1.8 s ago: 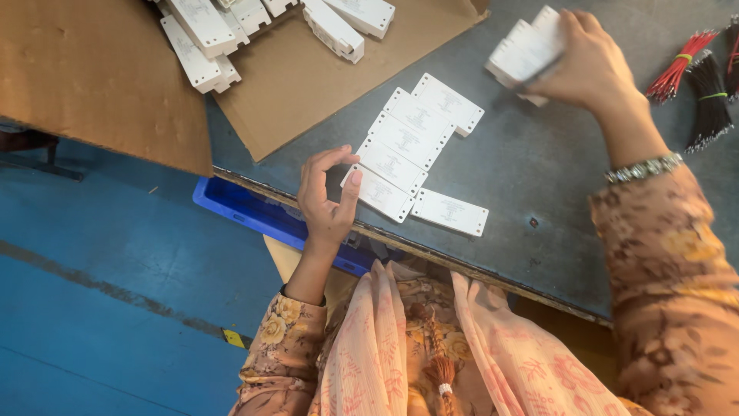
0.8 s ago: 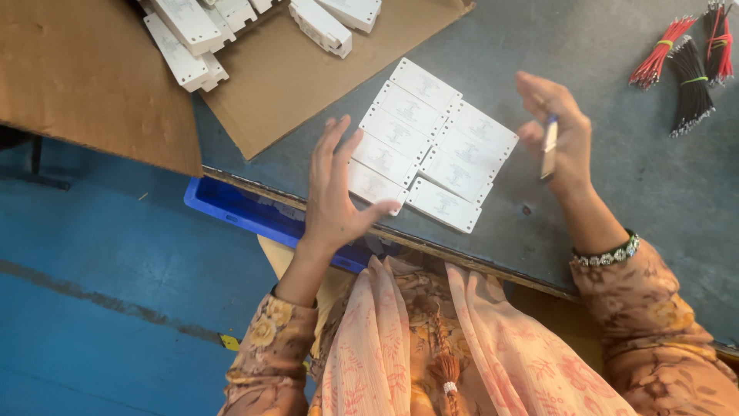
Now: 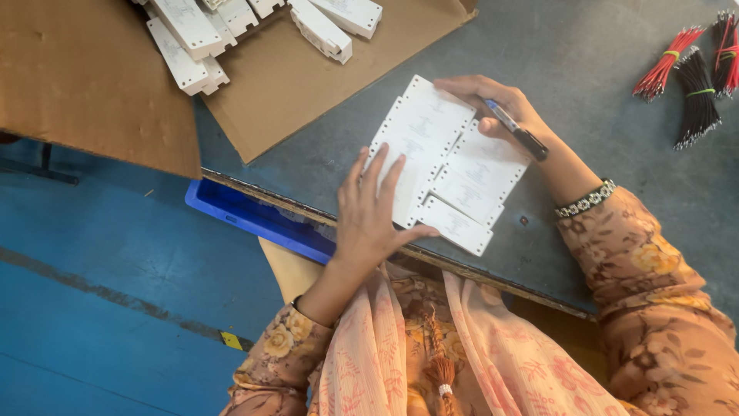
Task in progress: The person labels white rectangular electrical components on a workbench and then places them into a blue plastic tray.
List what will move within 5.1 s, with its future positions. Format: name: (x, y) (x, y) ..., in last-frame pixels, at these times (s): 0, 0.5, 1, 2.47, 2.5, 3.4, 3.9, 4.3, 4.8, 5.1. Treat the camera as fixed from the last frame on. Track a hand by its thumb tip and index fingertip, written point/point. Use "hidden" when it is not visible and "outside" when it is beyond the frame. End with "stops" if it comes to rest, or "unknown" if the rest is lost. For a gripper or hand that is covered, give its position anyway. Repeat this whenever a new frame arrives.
black and blue marker pen: (516, 129) (596, 122) (485, 195) (480, 200) (480, 200) (485, 202) (485, 198) (489, 195) (493, 198) (511, 168)
group of three white components: (483, 173) (495, 125) stops
white rectangular component: (403, 205) (406, 187) stops
white rectangular component: (411, 172) (420, 159) stops
white rectangular component: (416, 147) (434, 129) stops
white rectangular component: (425, 125) (448, 102) stops
white rectangular component: (440, 104) (467, 77) stops
white rectangular component: (456, 226) (489, 228) stops
left hand: (437, 234)/(397, 158) (393, 227)/(369, 173) (385, 197)/(370, 182) (388, 187)/(370, 179) (388, 187)/(370, 179) (388, 188)/(372, 181) (388, 188)/(372, 181) (388, 188)/(372, 180) (388, 188)/(372, 181) (400, 202)/(373, 157)
right hand: (482, 130)/(443, 87) (575, 90)/(516, 125) (397, 195)/(402, 188) (400, 188)/(412, 183) (400, 187)/(412, 183) (402, 189)/(415, 185) (403, 185)/(417, 182) (407, 183)/(419, 182) (410, 182)/(422, 182) (418, 159)/(432, 159)

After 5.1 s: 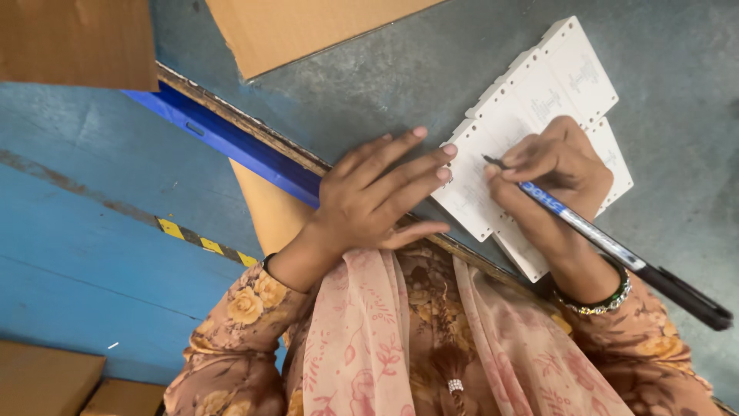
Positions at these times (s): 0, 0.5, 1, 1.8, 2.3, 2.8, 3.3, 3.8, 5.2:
black and blue marker pen: (605, 242) (581, 231) (582, 229) (587, 231) (590, 232) (589, 229) (633, 206) (611, 192) (617, 188)
left hand: (452, 223)/(443, 168) (456, 209)/(445, 153) (457, 209)/(445, 154) (455, 208)/(442, 157) (455, 206)/(442, 156) (453, 206)/(441, 157) (466, 232)/(450, 139) (478, 220)/(482, 122) (479, 216)/(480, 117)
right hand: (486, 172)/(505, 182) (477, 169)/(498, 175) (478, 168)/(498, 173) (479, 167)/(500, 174) (480, 167)/(501, 175) (479, 162)/(501, 175) (515, 140)/(534, 149) (499, 133)/(522, 143) (500, 123)/(527, 139)

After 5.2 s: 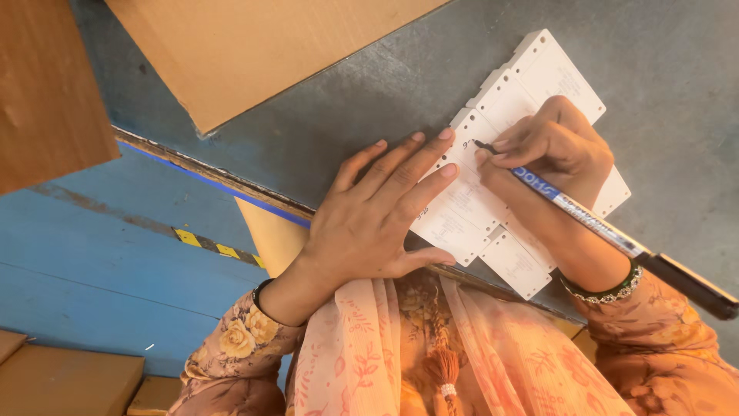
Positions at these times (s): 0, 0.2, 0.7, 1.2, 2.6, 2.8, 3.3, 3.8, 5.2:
black and blue marker pen: (605, 228) (602, 227) (604, 224) (617, 217) (635, 183) (639, 186) (641, 181) (640, 184) (673, 141)
left hand: (459, 257)/(449, 164) (459, 259)/(449, 165) (459, 259)/(446, 164) (461, 265)/(445, 162) (489, 226)/(486, 97) (490, 225)/(487, 96) (488, 226)/(488, 96) (487, 227)/(484, 96) (508, 182)/(518, 40)
right hand: (480, 155)/(508, 173) (480, 155)/(508, 170) (480, 153)/(510, 169) (493, 151)/(520, 168) (507, 121)/(534, 133) (508, 124)/(535, 136) (507, 118)/(538, 132) (508, 118)/(538, 131) (537, 85)/(565, 95)

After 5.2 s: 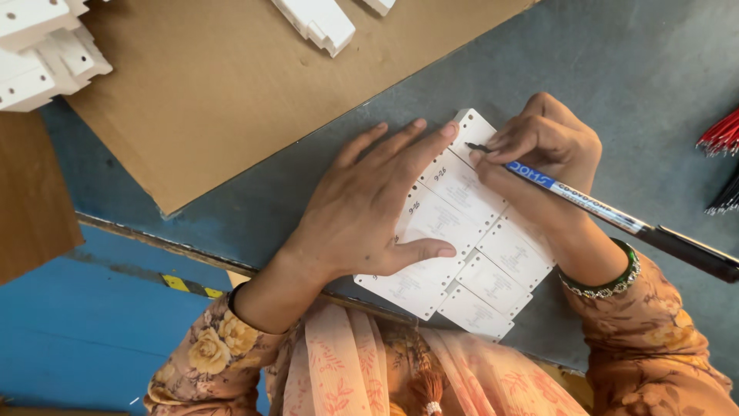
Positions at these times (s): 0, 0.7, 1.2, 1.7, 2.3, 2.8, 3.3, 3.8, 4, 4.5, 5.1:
black and blue marker pen: (603, 209) (593, 205) (594, 204) (594, 203) (597, 202) (607, 197) (654, 270) (555, 405) stops
left hand: (452, 255)/(442, 131) (450, 254)/(440, 131) (449, 254)/(438, 130) (449, 253)/(437, 131) (448, 250)/(438, 131) (446, 248)/(440, 128) (429, 293)/(419, 203) (427, 334)/(439, 332) stops
right hand: (478, 155)/(503, 166) (476, 153)/(500, 164) (478, 151)/(504, 164) (480, 147)/(507, 162) (485, 141)/(508, 157) (492, 143)/(519, 161) (546, 202)/(574, 212) (460, 332)/(483, 348) stops

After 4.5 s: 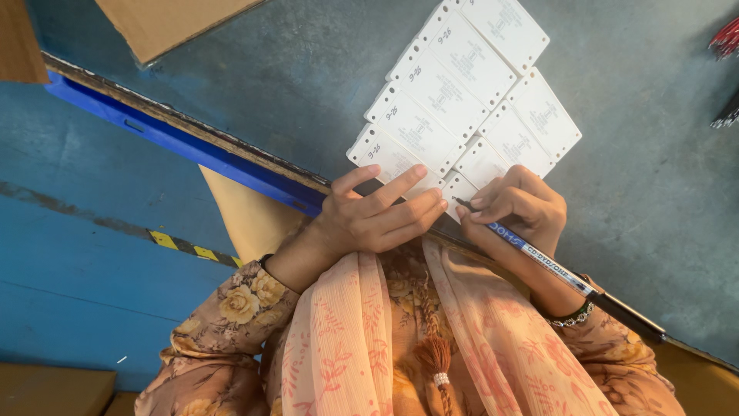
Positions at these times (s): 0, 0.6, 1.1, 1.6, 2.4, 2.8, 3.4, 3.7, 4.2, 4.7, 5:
black and blue marker pen: (560, 268) (561, 270) (562, 268) (562, 269) (586, 246) (580, 243) (594, 237) (587, 239) (589, 238) (590, 235) (603, 229)
left hand: (431, 209)/(439, 206) (430, 209)/(441, 205) (432, 208)/(440, 206) (431, 209)/(439, 206) (459, 227)/(466, 175) (457, 219)/(464, 174) (457, 217)/(463, 174) (457, 217)/(462, 173) (456, 217)/(461, 174) (457, 216)/(462, 173) (462, 219)/(464, 168)
right hand: (457, 208)/(486, 221) (460, 207)/(489, 219) (464, 203)/(488, 217) (465, 202)/(490, 214) (483, 182)/(510, 192) (477, 182)/(506, 190) (483, 179)/(512, 189) (482, 178)/(510, 188) (483, 175)/(510, 187) (486, 172)/(512, 182) (491, 172)/(512, 180)

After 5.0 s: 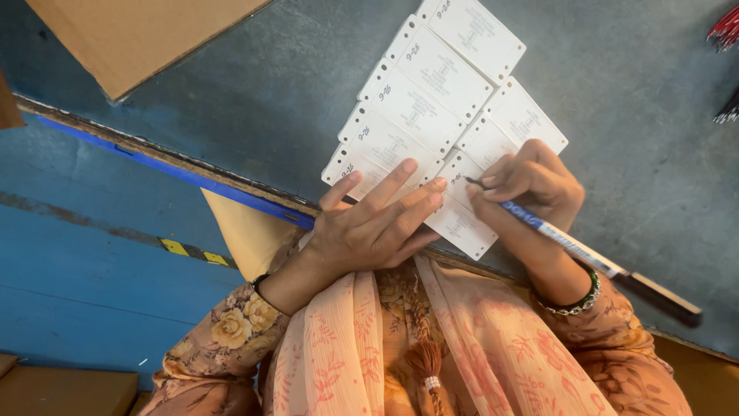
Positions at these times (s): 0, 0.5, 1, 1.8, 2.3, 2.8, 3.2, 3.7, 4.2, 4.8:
black and blue marker pen: (583, 248) (597, 220) (594, 217) (597, 217) (595, 216) (596, 214) (604, 213) (635, 184) (630, 179) (640, 178)
left hand: (443, 236)/(439, 189) (473, 242)/(458, 151) (473, 239)/(460, 151) (471, 236)/(457, 151) (471, 237)/(458, 150) (468, 235)/(456, 151) (473, 234)/(459, 147) (512, 207)/(501, 97) (508, 207)/(494, 99) (508, 207)/(494, 98)
right hand: (471, 188)/(491, 197) (485, 161)/(510, 168) (484, 155)/(506, 163) (486, 157)/(510, 165) (488, 152)/(509, 162) (491, 149)/(511, 158) (492, 150)/(514, 160) (516, 129)/(535, 134) (512, 122)/(533, 128) (514, 123)/(536, 129)

